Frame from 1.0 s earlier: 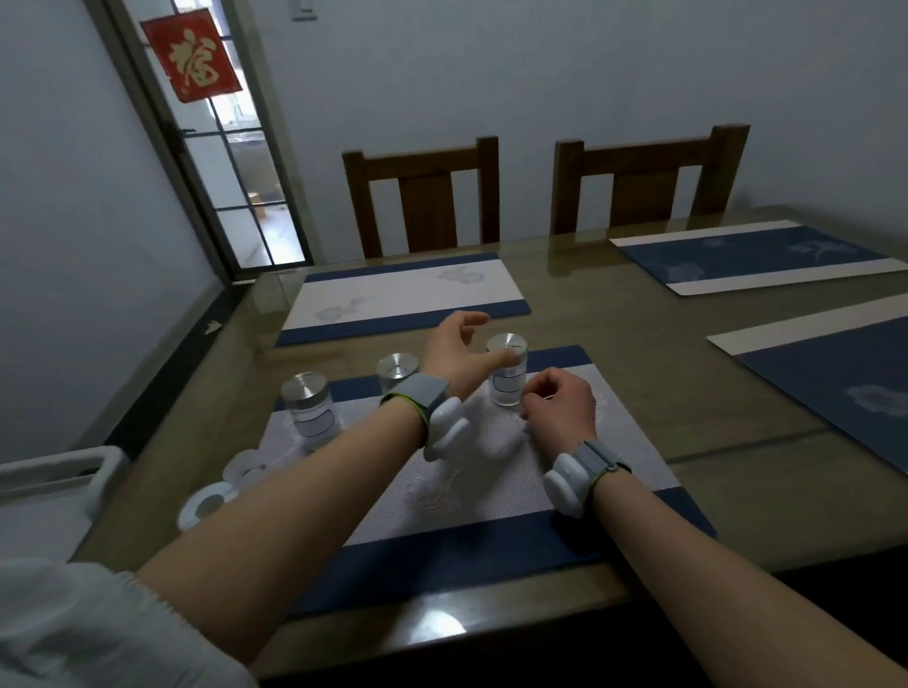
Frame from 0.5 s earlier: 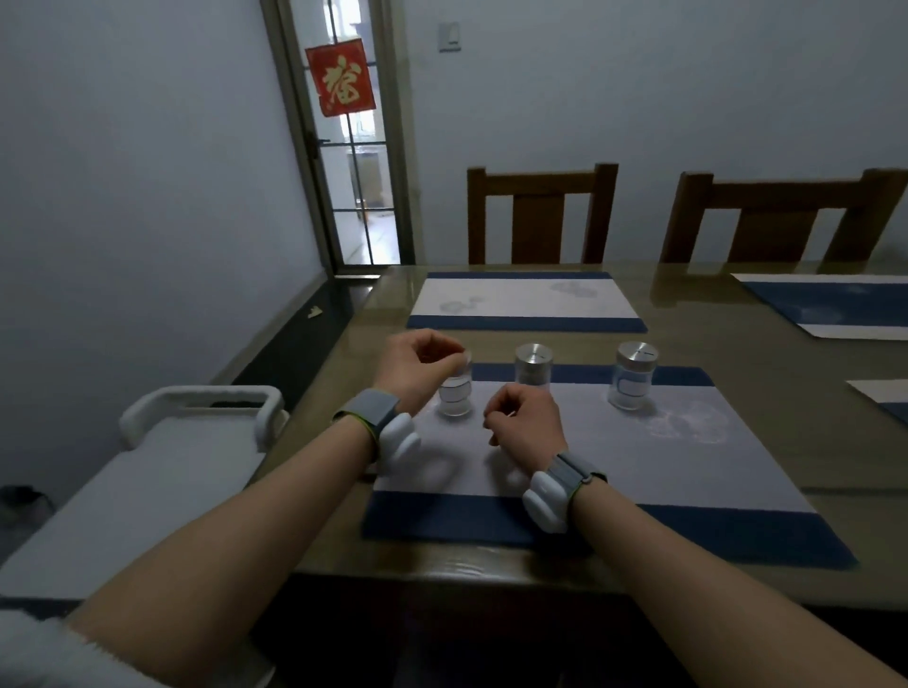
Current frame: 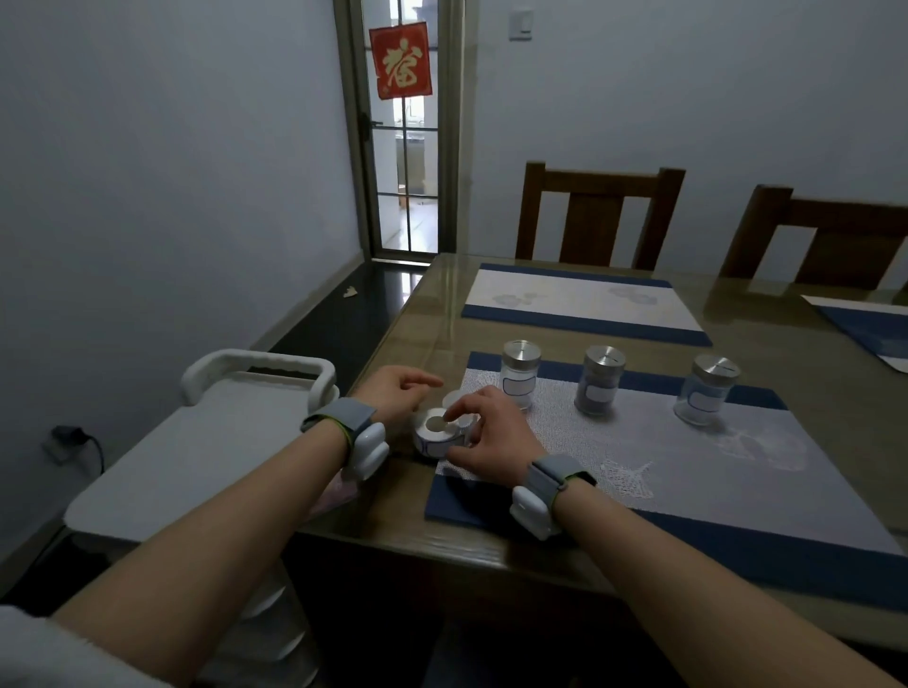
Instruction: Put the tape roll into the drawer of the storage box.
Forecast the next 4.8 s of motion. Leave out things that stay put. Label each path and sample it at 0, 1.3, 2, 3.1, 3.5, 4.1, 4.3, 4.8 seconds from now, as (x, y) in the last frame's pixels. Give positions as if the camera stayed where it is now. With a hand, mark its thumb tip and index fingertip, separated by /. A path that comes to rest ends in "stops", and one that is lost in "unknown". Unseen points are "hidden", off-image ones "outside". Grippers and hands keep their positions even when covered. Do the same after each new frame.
white tape roll: (437, 431) (432, 431) (430, 429) (221, 461) (200, 473) (161, 494) (129, 519) (129, 564)
clear plastic drawer: hidden hidden hidden (192, 573) (197, 572) (156, 578) (126, 586) (102, 605)
left hand: (429, 386)/(443, 382) (420, 436)/(412, 447) (391, 427)/(392, 414) (152, 546)/(149, 561) (158, 537)/(165, 553) (145, 551)/(119, 596) (118, 566)/(103, 613) (78, 618)/(87, 639)
right hand: (446, 448)/(444, 417) (428, 444)/(437, 426) (419, 437)/(432, 420) (213, 474)/(227, 457) (195, 483)/(205, 468) (161, 499)/(171, 485) (126, 528)/(137, 511) (127, 569)/(143, 560)

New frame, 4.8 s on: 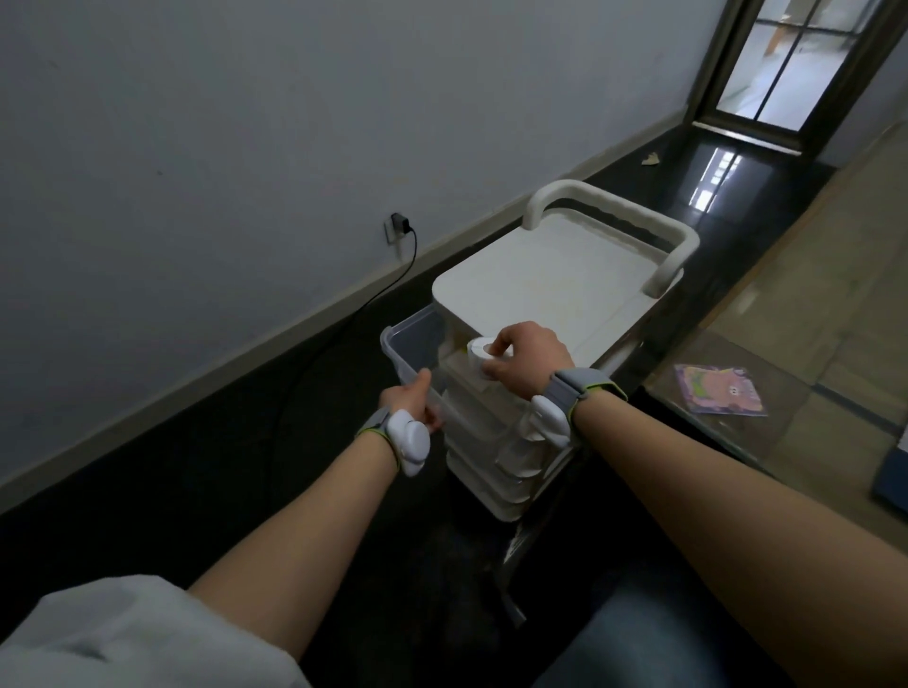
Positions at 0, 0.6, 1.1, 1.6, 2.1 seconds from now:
white tape roll: (487, 353) (454, 388) (459, 393) (463, 397) (468, 402)
left hand: (430, 370)/(427, 387) (422, 382)/(430, 395) (422, 381)/(434, 394) (417, 375)/(430, 393) (430, 394)/(439, 396)
right hand: (484, 356)/(491, 354) (458, 394)/(472, 398) (463, 418)/(465, 413) (439, 363)/(442, 364) (504, 324)/(498, 306)

